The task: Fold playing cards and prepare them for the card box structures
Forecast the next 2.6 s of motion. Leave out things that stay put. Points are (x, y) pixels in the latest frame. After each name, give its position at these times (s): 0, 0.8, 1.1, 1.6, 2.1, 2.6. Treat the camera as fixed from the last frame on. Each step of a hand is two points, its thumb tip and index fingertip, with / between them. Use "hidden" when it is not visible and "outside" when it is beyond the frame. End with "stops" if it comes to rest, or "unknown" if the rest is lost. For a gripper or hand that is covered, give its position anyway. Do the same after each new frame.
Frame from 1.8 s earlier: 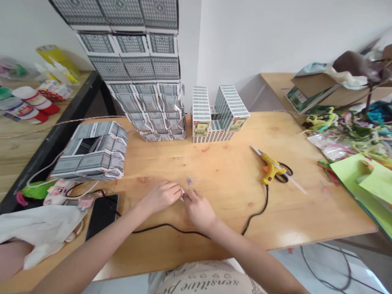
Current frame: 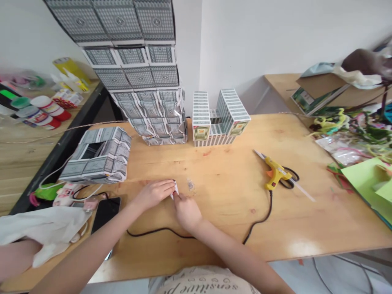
red-suited playing card: (175, 191) (174, 192) (184, 191) (184, 193) (195, 210) (195, 194)
left hand: (171, 191)/(175, 189) (172, 189)/(175, 189) (180, 190)/(183, 190) (181, 191)/(183, 192) (182, 213)/(188, 213) (184, 197)/(191, 196)
right hand: (177, 202)/(174, 197) (175, 202)/(173, 195) (185, 201)/(182, 196) (187, 202)/(182, 198) (203, 210)/(198, 209) (203, 194)/(199, 196)

